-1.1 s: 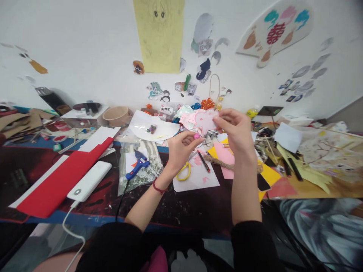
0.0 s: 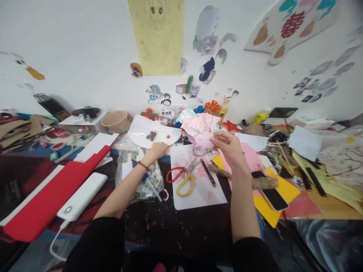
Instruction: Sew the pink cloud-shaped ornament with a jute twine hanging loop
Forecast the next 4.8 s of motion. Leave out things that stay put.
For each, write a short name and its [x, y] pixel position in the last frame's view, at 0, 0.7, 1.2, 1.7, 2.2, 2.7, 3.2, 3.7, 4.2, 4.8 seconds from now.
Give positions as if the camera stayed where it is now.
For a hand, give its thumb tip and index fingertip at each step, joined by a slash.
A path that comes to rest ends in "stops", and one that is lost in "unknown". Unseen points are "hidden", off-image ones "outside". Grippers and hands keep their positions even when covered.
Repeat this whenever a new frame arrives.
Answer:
pink cloud-shaped ornament with twine loop: [204, 141] [204, 136] [197, 157] [188, 141] [198, 128] [196, 129] [201, 130] [203, 129] [201, 128] [197, 128]
small pink bead: hidden [196, 152] [174, 165] [175, 151] [176, 130] [177, 130] [178, 131] [176, 132] [177, 131] [178, 129]
right hand: [210, 141]/[213, 138] [209, 135]/[213, 132] [205, 155]/[206, 149] [194, 140]/[199, 135] [206, 127]/[207, 127] [198, 125]/[192, 123] [213, 121]/[206, 130] [206, 129]/[207, 109] [208, 123]/[210, 121] [202, 127]/[204, 124]

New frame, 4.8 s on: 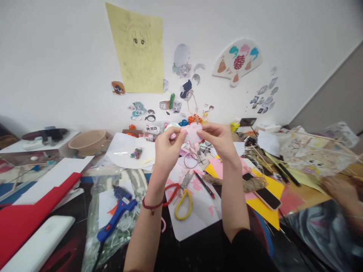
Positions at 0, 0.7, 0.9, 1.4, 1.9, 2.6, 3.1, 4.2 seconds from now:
pink cloud-shaped ornament with twine loop: [192, 134] [189, 141] [185, 145] [203, 125] [202, 126] [221, 131] [203, 185] [203, 202]
small pink bead: [173, 137] [171, 140] [167, 129] [190, 138] [193, 139] hidden hidden hidden
left hand: [186, 130]/[185, 136] [183, 132]/[183, 134] [174, 127]/[175, 119] [199, 139]/[190, 139] [204, 140]/[192, 139] [196, 147]/[195, 144] unknown
right hand: [197, 132]/[197, 129] [186, 148]/[186, 149] [189, 141]/[190, 142] [209, 123]/[208, 123] [208, 123]/[208, 125] [228, 129]/[227, 131] [206, 181]/[205, 180] [158, 197]/[153, 197]

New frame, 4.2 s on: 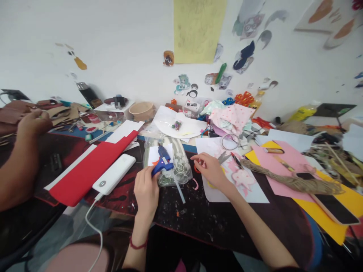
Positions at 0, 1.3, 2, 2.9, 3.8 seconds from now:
blue hot glue gun: [162, 162] [206, 177] stops
clear plastic bag of tassels: [168, 163] [168, 163] hidden [163, 157] hidden
small white paper sheet: [156, 155] [196, 166] stops
left hand: [157, 173]/[156, 167] [201, 186]/[202, 180] unknown
right hand: [196, 161]/[190, 161] [238, 179]/[233, 176] [160, 226]/[152, 217] [156, 202]/[151, 190] [153, 201]/[149, 191]

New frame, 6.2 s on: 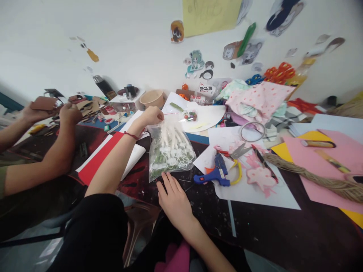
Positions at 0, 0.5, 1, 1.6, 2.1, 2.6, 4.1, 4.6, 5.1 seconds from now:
pink cloud-shaped ornament with twine loop: [261, 178] [261, 178] [261, 178] [261, 178] [261, 178] [255, 178] outside outside outside
clear plastic bag of tassels: [171, 150] [170, 149] [170, 149] [168, 138] [171, 140] [164, 141] stops
white tassel: [164, 125] [159, 101] [172, 118] [170, 108] [177, 99] [186, 89] [260, 162] [263, 179] [229, 182]
left hand: [160, 121]/[162, 121] [156, 93]/[156, 93] [167, 120]/[163, 118] [164, 112]/[165, 107] [188, 114]/[185, 110] [185, 81]/[184, 82] [293, 159]/[307, 109] [296, 156]/[314, 131] [286, 137]/[291, 145]
right hand: [160, 192]/[158, 182] [160, 193]/[158, 183] [160, 193]/[158, 182] [162, 211]/[151, 205] [263, 213]/[252, 205] [258, 170]/[262, 175] outside outside outside

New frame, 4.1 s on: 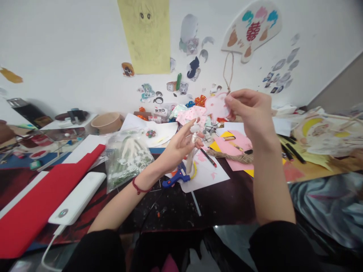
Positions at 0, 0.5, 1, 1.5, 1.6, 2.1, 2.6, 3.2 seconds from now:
pink cloud-shaped ornament with twine loop: [217, 106] [219, 110] [207, 107] [196, 108] [195, 107] [194, 108] [202, 105] [197, 108]
white tassel: [192, 150] [193, 157] [180, 166] [182, 160] [182, 160] [187, 143] [193, 124] [188, 132]
left hand: [201, 143]/[201, 120] [199, 141]/[204, 129] [195, 133]/[200, 137] [194, 132]/[198, 138] [194, 132]/[198, 139] [192, 120]/[194, 136] [185, 117]/[190, 130] [189, 119]/[195, 132]
right hand: [224, 98]/[227, 101] [226, 102]/[228, 104] [213, 98]/[216, 101] [197, 99]/[204, 99] [197, 100]/[203, 99] [193, 103]/[200, 100] [206, 101]/[207, 100] [201, 104]/[205, 100]

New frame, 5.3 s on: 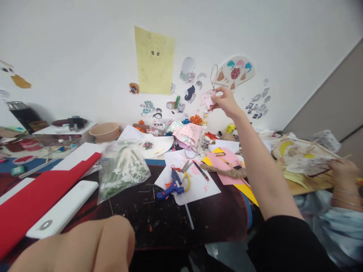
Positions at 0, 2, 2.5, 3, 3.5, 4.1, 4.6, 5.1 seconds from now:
pink cloud-shaped ornament with twine loop: [208, 100] [201, 109] [210, 117] [216, 117] [213, 117] [207, 118] [207, 117] [214, 123]
white tassel: [201, 139] [200, 146] [207, 154] [214, 150] [211, 148] [209, 146] [207, 145] [216, 159]
green tassel: hidden hidden hidden hidden hidden hidden [125, 141] [130, 134]
right hand: [208, 96]/[214, 93] [203, 108]/[206, 104] [210, 116]/[213, 113] [218, 115]/[218, 112] [214, 116]/[217, 113] [210, 115]/[210, 113] [210, 114]/[212, 113] [218, 119]/[218, 118]

